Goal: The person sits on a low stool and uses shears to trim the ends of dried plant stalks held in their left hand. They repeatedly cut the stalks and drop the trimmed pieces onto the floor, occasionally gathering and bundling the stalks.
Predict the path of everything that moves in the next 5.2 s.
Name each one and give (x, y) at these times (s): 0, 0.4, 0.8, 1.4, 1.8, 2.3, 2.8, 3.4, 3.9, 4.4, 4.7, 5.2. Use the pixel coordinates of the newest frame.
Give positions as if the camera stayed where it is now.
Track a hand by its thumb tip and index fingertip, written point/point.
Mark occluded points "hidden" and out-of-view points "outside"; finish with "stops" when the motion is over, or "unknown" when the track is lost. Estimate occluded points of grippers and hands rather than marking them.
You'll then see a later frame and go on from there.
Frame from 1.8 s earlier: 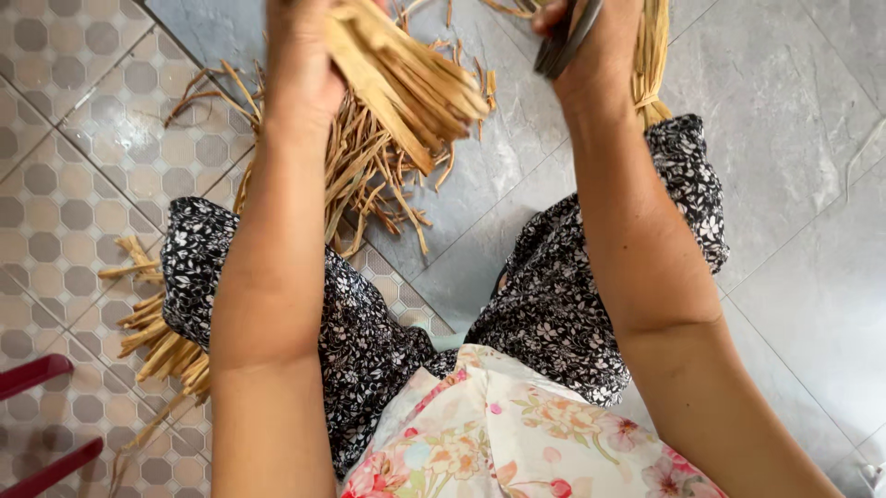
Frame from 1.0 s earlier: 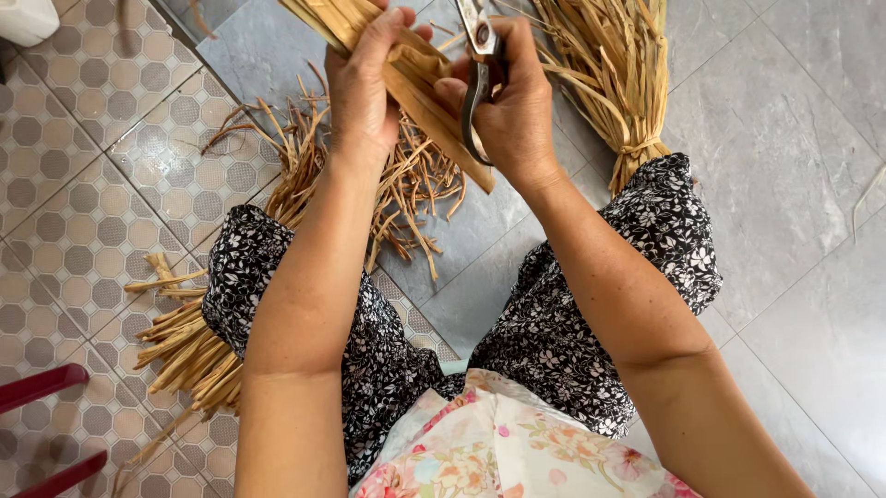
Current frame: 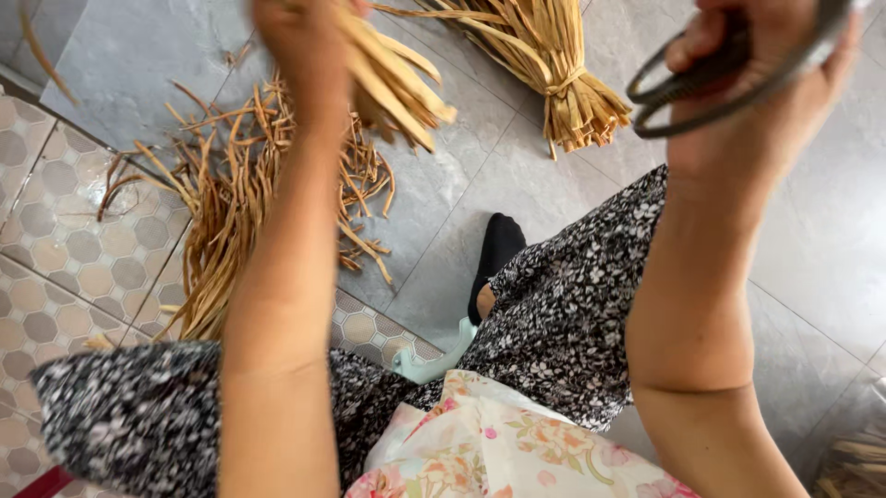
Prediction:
metal shears with dark handles: (741, 66) outside outside (618, 113) (601, 109) (545, 115) (533, 60) (465, 73) (446, 98) (433, 90) (420, 83) (397, 91)
bunch of dried stalks: (371, 62) (451, 110) (478, 120) (458, 136) stops
bunch of dried stalks: hidden hidden hidden hidden hidden (238, 370) (190, 304) (76, 400) (265, 219) (181, 200) (99, 181) (140, 177)
left hand: outside (470, 157)/(452, 157) (495, 179)/(465, 165) (352, 240)/(338, 215) (269, 232)/(263, 218) (278, 348)/(242, 340) (205, 343)/(191, 327) outside (292, 225)/(273, 223) unknown
right hand: outside outside outside (614, 41)/(610, 45) (591, 50)/(587, 52) (534, 56)/(530, 56) (515, 8)/(510, 6) (416, 55)/(429, 54) (402, 79)/(411, 70) (380, 65)/(393, 58) (371, 88)/(386, 67) (335, 127)/(362, 85)

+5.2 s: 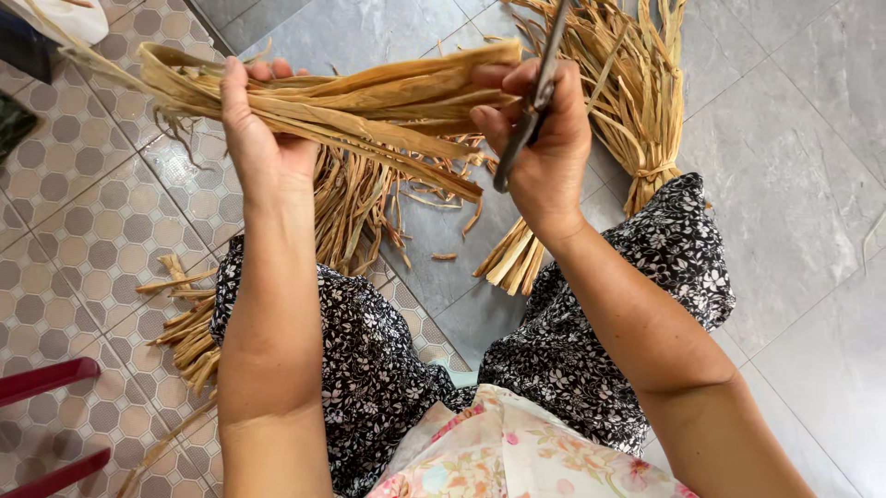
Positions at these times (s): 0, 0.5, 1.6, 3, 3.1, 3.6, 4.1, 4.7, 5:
metal shears with dark handles: (536, 97) (474, 94) (492, 172) (492, 130) (518, 112) (431, 177) (423, 237) (466, 227) (497, 171)
bunch of dried stalks: (325, 105) (322, 121) (259, 106) (244, 109) (244, 112) (332, 114) (314, 142) (288, 118) (319, 125)
left hand: (228, 61)/(252, 82) (226, 68)/(254, 90) (134, 85)/(163, 93) (114, 87)/(136, 88) (113, 86)/(150, 98) (358, 101)/(371, 109) (275, 66)/(290, 68) (306, 101)/(331, 100) (333, 135)/(358, 133)
right hand: (478, 111)/(516, 84) (458, 115)/(483, 88) (452, 192)/(457, 139) (460, 154)/(469, 143) (476, 129)/(489, 118) (406, 218)/(429, 145) (410, 255)/(421, 221) (438, 249)/(441, 193) (471, 207)/(472, 158)

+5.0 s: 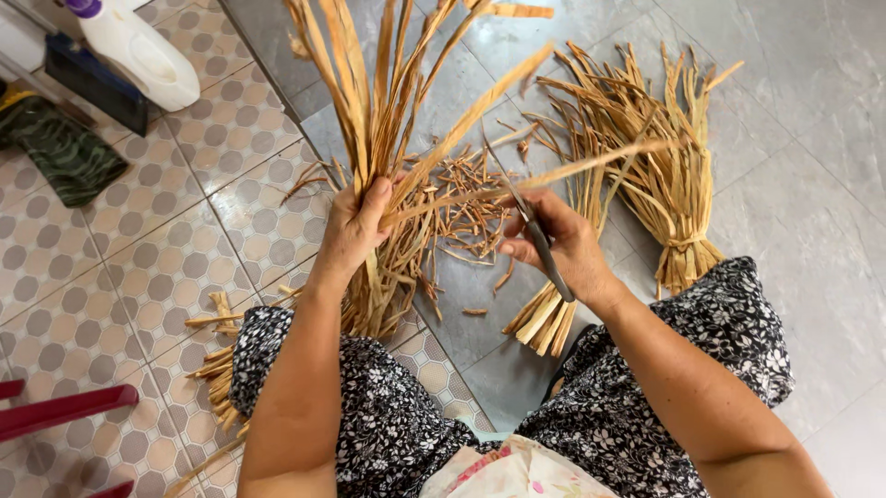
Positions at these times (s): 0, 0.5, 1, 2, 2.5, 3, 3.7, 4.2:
metal shears with dark handles: (529, 221) (548, 191) (556, 186) (558, 205) (578, 188) (559, 188) (597, 177) (540, 235)
bunch of dried stalks: (371, 173) (385, 192) (398, 202) (410, 204) (393, 202) (404, 211) (252, 201) (234, 209)
left hand: (383, 182)/(404, 181) (401, 211)/(416, 209) (405, 228)/(413, 228) (407, 233)/(397, 224) (392, 226)/(386, 218) (391, 237)/(385, 229) (277, 204)/(291, 199) (242, 208)/(270, 201)
right hand: (503, 253)/(506, 208) (519, 225)/(520, 183) (525, 216)/(532, 184) (525, 239)/(540, 180) (539, 221)/(554, 176) (527, 216)/(540, 178) (573, 189)/(567, 181) (522, 253)/(511, 242)

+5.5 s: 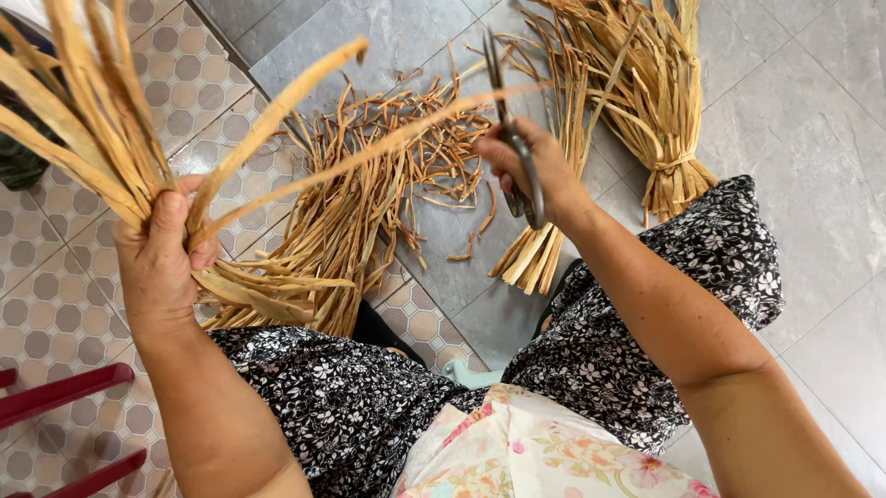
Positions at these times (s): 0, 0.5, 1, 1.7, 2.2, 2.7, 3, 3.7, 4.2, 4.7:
metal shears with dark handles: (509, 138) (499, 153) (498, 140) (493, 128) (560, 91) (518, 141) (520, 133) (499, 178) (468, 172) (468, 164)
bunch of dried stalks: (155, 201) (143, 198) (168, 194) (244, 194) (272, 189) (343, 188) (356, 200) (333, 196) (342, 194) (349, 189)
left hand: (171, 192)/(200, 189) (153, 188)/(188, 181) (183, 193)/(212, 189) (268, 207)/(289, 199) (291, 199)/(304, 189) (346, 214)/(336, 200) (360, 225)/(338, 204) (341, 214)/(334, 180) (349, 205)/(351, 151) (351, 197)/(357, 140)
right hand: (478, 148)/(486, 146) (475, 167)/(471, 156) (481, 152)/(475, 150) (494, 126)/(469, 143) (513, 119)/(530, 94) (488, 180)/(486, 133) (496, 170)/(492, 127) (484, 215)/(490, 156) (460, 214)/(477, 162) (460, 204)/(480, 157)

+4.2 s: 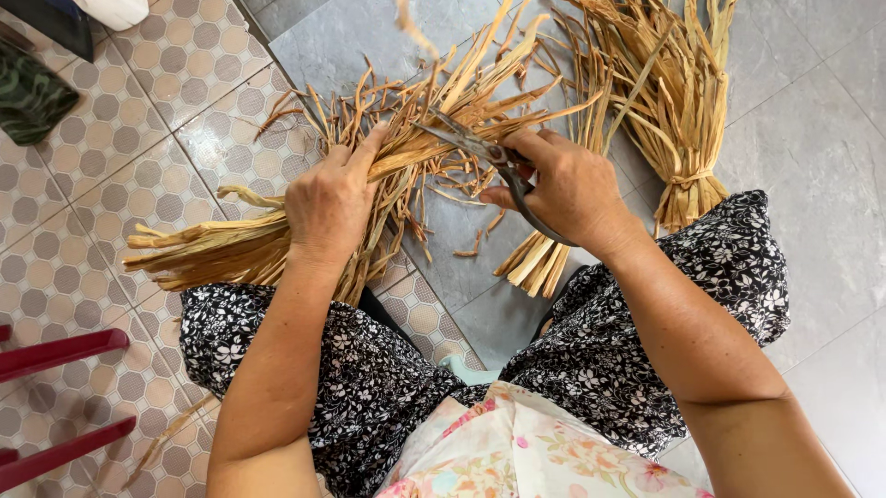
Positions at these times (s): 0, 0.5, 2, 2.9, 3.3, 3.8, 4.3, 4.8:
metal shears with dark handles: (498, 159) (499, 152) (455, 166) (607, 105) (749, 119) outside (827, 109) (708, 169)
bunch of dried stalks: (367, 169) (376, 165) (397, 121) (563, 168) (643, 124) (596, 164) (596, 166) (574, 177)
left hand: (372, 181)/(382, 126) (375, 174)/(390, 115) (405, 79)/(415, 95) (513, 268)/(517, 236) (586, 189)/(590, 145) (560, 238)/(540, 219) (576, 256)/(555, 213) (306, 215)/(297, 199)
right hand: (486, 201)/(508, 150) (486, 191)/(512, 146) (416, 214)/(432, 154) (556, 90)/(549, 106) (787, 41)/(758, 69) outside (858, 53)/(811, 42) (718, 101)/(683, 108)

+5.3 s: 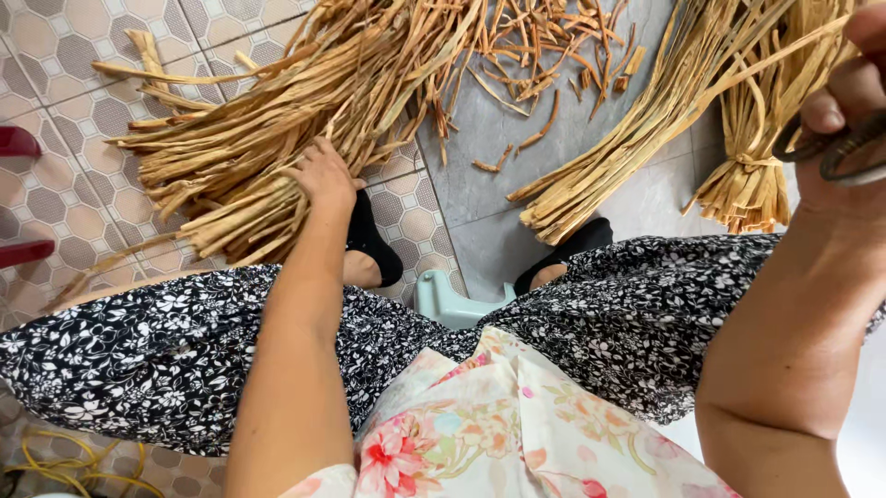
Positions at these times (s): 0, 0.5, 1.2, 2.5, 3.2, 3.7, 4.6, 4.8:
metal shears with dark handles: (838, 145) (847, 83) (847, 67) (777, 57) (701, 20) (683, 61) (484, 177) (484, 188)
bunch of dried stalks: (312, 173) (335, 108) (278, 75) outside outside outside outside outside
left hand: (363, 184)/(312, 140) (337, 147)/(332, 120) (287, 93)/(279, 74) outside outside outside outside outside
right hand: outside/(852, 68) outside/(875, 28) outside/(863, 19) (744, 16)/outside (632, 40)/outside (586, 94)/(700, 21) (478, 204)/(484, 129) (469, 213)/(477, 146)

